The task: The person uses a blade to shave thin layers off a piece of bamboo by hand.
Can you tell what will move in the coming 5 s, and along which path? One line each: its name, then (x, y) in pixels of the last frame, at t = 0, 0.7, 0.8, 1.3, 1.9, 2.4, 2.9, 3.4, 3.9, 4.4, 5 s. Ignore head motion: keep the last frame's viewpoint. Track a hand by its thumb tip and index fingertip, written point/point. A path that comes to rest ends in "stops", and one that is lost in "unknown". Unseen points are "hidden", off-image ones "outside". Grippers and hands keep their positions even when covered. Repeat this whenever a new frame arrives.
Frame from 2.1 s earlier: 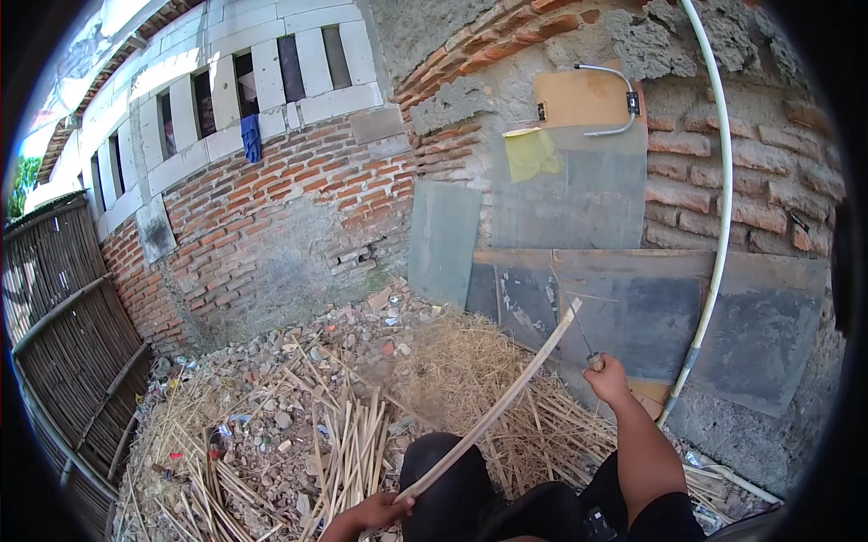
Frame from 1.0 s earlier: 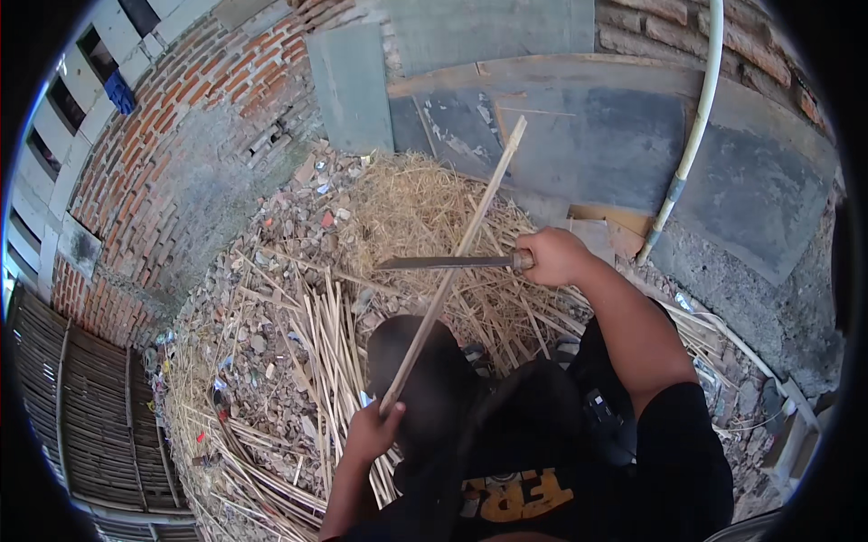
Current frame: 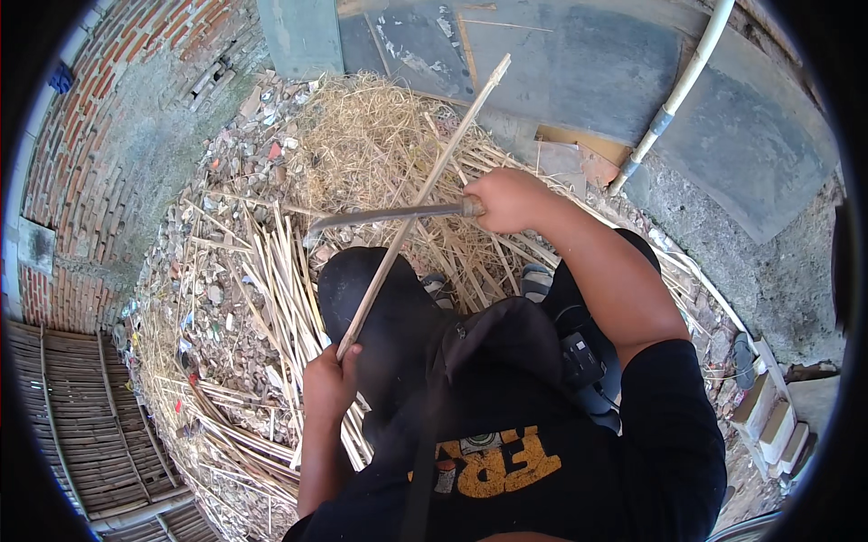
long bamboo strip: (420, 202) (422, 182) (420, 185) (423, 188) (424, 195) (423, 193) (436, 198) (436, 191) stops
machete with wooden handle: (403, 213) (415, 171) (450, 129) (456, 131) (442, 139) (428, 162) (476, 113) (417, 180) (412, 191) (425, 170) (432, 159)
right hand: (492, 209)/(482, 196) (493, 199)/(484, 190) (502, 180)/(494, 172) (502, 183)/(497, 176) (502, 183)/(493, 173) (500, 191)/(496, 185) (517, 164)/(515, 152) (498, 197)/(492, 187) (499, 198)/(493, 189) (505, 193)/(497, 181) (504, 190)/(498, 179)

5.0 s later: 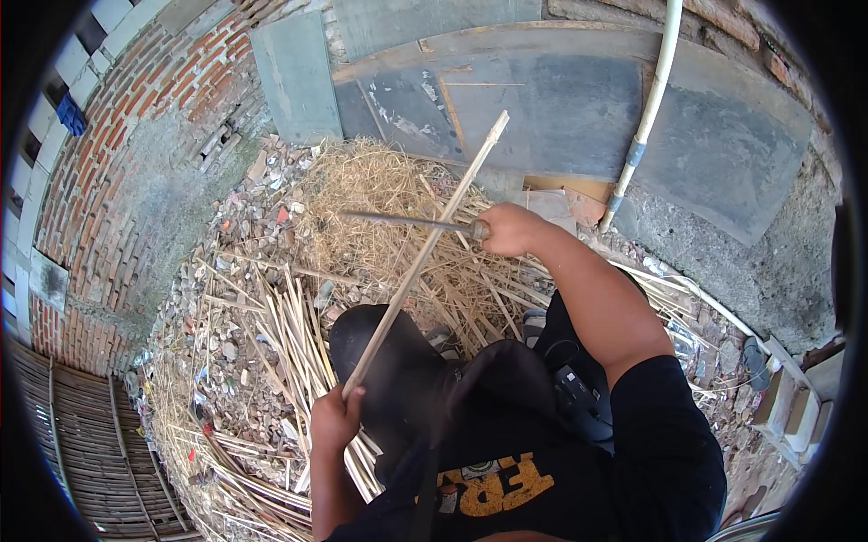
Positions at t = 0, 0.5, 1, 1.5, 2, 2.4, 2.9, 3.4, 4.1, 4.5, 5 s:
long bamboo strip: (425, 252) (418, 245) (419, 247) (418, 250) (413, 246) stops
machete with wooden handle: (423, 222) (431, 196) (402, 260) (413, 235) (420, 212) (419, 213) (415, 211) (416, 212) (415, 213) (410, 218) (424, 198)
right hand: (491, 244)/(485, 234) (482, 235)/(485, 220) (481, 256)/(476, 244) (481, 254)/(479, 240) (484, 239)/(480, 229) (487, 231)/(486, 217) (485, 228)/(489, 213) (483, 229)/(486, 217) (476, 233)/(485, 220) (476, 237)/(481, 223) (485, 232)/(482, 218)

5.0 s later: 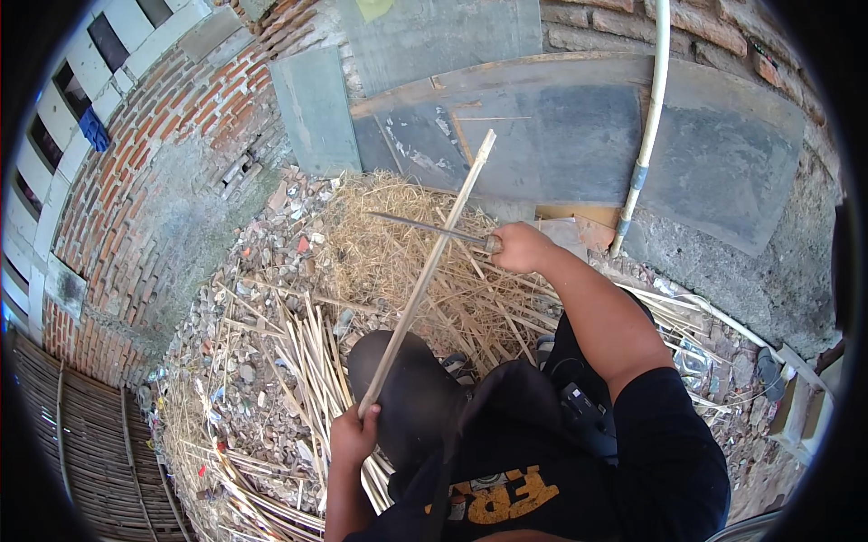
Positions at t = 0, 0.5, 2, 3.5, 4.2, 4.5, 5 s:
machete with wooden handle: (439, 230) (431, 248) (418, 280) (418, 295) (454, 227) (417, 290) (443, 242)
right hand: (497, 261)/(494, 248) (489, 272)/(488, 257) (486, 286)/(483, 277) (495, 287)/(492, 281) (502, 259)/(503, 252) (488, 293)/(488, 286) (495, 275)/(498, 261)

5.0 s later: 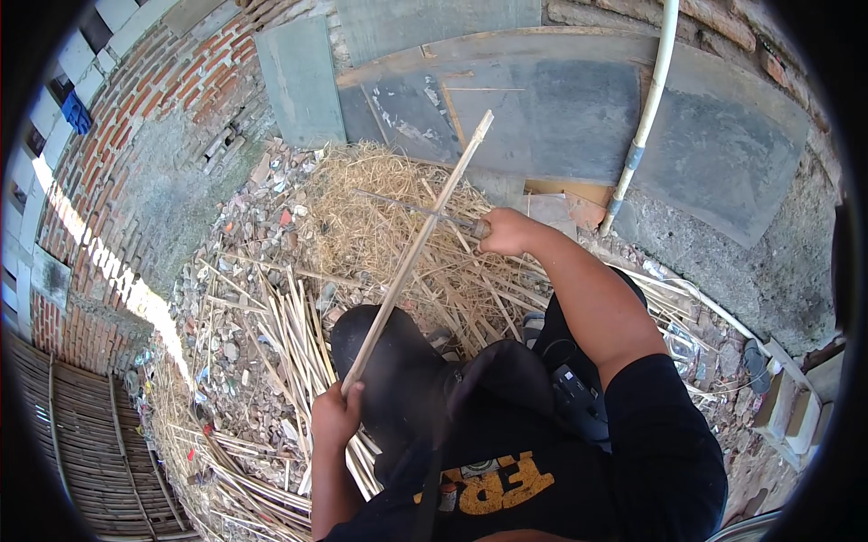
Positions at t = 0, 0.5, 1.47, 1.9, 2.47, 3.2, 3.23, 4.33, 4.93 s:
machete with wooden handle: (430, 213) (430, 212) (429, 211) (428, 211) (427, 211) (432, 201) (430, 202) (406, 236) (406, 237)

